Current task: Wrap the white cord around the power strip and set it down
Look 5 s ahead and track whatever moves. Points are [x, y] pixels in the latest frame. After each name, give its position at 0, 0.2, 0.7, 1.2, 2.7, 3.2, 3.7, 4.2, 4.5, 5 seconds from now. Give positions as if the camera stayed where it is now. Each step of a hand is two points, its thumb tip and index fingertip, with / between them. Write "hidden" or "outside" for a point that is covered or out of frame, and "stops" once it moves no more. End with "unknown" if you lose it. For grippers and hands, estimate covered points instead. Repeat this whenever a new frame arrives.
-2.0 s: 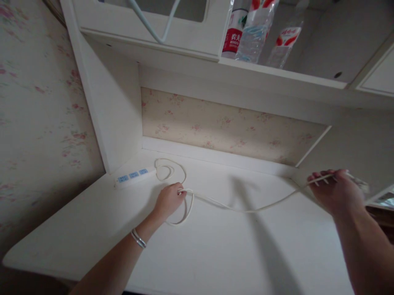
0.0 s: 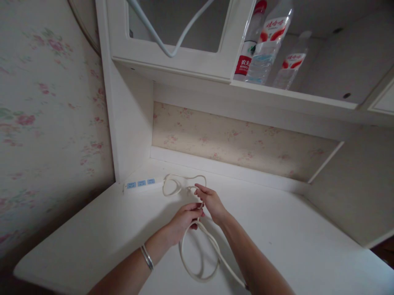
white power cord with plug: [200, 228] [200, 227] [206, 232] [204, 232] [198, 237] [199, 234] [205, 232] [205, 205] [208, 204] [199, 220]
left hand: [204, 213]/[206, 212] [204, 211]/[204, 214] [204, 211]/[206, 211] [204, 209]/[206, 212] [202, 200]/[203, 211] [202, 201]/[206, 204] [205, 207]/[209, 207] [187, 192]/[188, 194] [186, 190]/[186, 195] [188, 192]/[184, 194]
right hand: [197, 191]/[195, 185] [203, 190]/[198, 184] [210, 196]/[203, 190] [205, 202]/[201, 198] [197, 224]/[190, 213] [200, 209]/[197, 204] [214, 196]/[213, 194] [266, 202]/[270, 199] [288, 208]/[295, 207] [252, 201]/[256, 200]

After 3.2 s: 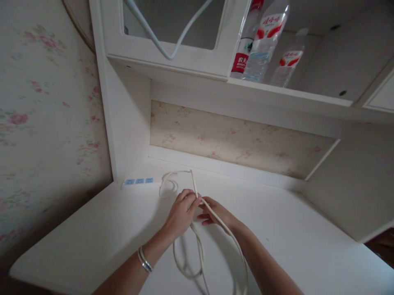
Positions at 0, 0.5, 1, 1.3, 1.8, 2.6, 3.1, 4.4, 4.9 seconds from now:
white power cord with plug: [197, 231] [203, 230] [203, 203] [206, 202] [198, 217] [200, 226] [204, 238] [204, 245] [204, 249]
left hand: [200, 199]/[204, 202] [203, 205]/[207, 205] [185, 191]/[186, 192] [184, 188]/[184, 193] [186, 190]/[182, 192] [192, 195]/[197, 198] [203, 203]/[212, 213] [209, 219]/[213, 209] [209, 224]/[217, 219]
right hand: [198, 207]/[195, 202] [212, 194]/[212, 192] [264, 199]/[268, 197] [286, 205]/[292, 204] [250, 199]/[254, 198] [236, 201]/[232, 196] [215, 212]/[205, 208] [211, 218]/[203, 218] [205, 228]/[203, 223]

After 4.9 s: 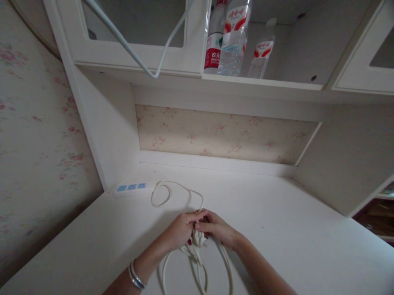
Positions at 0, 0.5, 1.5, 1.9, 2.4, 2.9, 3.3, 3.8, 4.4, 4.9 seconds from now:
white power cord with plug: [197, 247] [195, 248] [190, 241] [198, 241] [200, 240] [201, 232] [203, 212] [204, 201] [209, 201] [209, 211]
left hand: [201, 222]/[210, 216] [199, 223]/[201, 203] [193, 199]/[196, 195] [190, 197]/[192, 192] [196, 201]/[200, 196] [196, 200]/[197, 204] [198, 203]/[200, 208] [186, 195]/[190, 199] [180, 192]/[183, 194] [184, 194]/[186, 193]
right hand: [197, 227]/[195, 221] [199, 235]/[194, 223] [207, 221]/[191, 212] [206, 205]/[191, 202] [200, 204]/[190, 205] [201, 200]/[196, 205] [217, 191]/[213, 192] [238, 189]/[236, 189] [256, 191]/[258, 191] [254, 186]/[256, 188]

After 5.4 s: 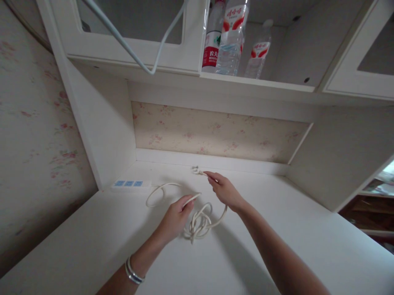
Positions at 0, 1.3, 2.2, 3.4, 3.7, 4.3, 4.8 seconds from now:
white power cord with plug: [199, 221] [195, 233] [211, 224] [223, 211] [221, 208] [215, 216] [216, 221]
left hand: [195, 203]/[198, 199] [188, 196]/[190, 200] [196, 208]/[192, 210] [204, 186]/[204, 186] [218, 197]/[214, 195] [207, 193]/[206, 196] [209, 199]/[211, 190]
right hand: [208, 179]/[203, 174] [192, 207]/[189, 207] [227, 172]/[221, 178] [223, 175]/[217, 182] [208, 169]/[203, 175] [205, 176]/[209, 186] [210, 183]/[204, 197]

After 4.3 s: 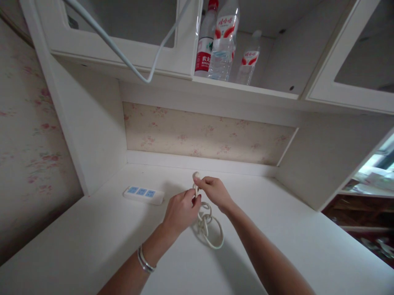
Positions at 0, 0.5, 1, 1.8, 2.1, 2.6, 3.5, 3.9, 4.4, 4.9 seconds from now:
white power cord with plug: [206, 220] [207, 224] [200, 224] [195, 222] [195, 222] [198, 235] [224, 205] [207, 237] [192, 234] [194, 230]
left hand: [199, 196]/[198, 199] [201, 202]/[202, 193] [188, 194]/[189, 184] [185, 192]/[186, 189] [180, 188]/[183, 191] [189, 192]/[189, 201] [172, 185]/[171, 195] [196, 189]/[198, 196] [204, 210]/[205, 212] unknown
right hand: [197, 178]/[200, 189] [202, 186]/[195, 200] unknown

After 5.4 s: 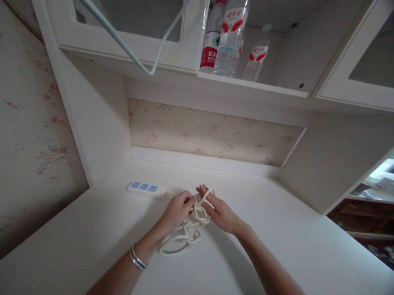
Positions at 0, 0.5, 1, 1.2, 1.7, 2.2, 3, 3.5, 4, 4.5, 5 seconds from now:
white power strip with blue sockets: [145, 189] [145, 189] [145, 189] [150, 188] [131, 184] [124, 184] [120, 190] stops
white power cord with plug: [191, 225] [199, 220] [217, 215] [212, 208] [205, 177] [201, 181] stops
left hand: [197, 196]/[195, 205] [186, 196]/[186, 203] [181, 189]/[181, 197] [151, 193]/[160, 183] [136, 189]/[129, 188] [131, 186]/[124, 181] [192, 212]/[186, 224] [192, 215]/[186, 228] stops
right hand: [204, 205]/[198, 189] [227, 209]/[228, 215] [241, 199]/[239, 202] [232, 187]/[230, 187] [221, 165]/[222, 165] [228, 173]/[231, 172] [183, 223]/[178, 225] [184, 225]/[179, 228] stops

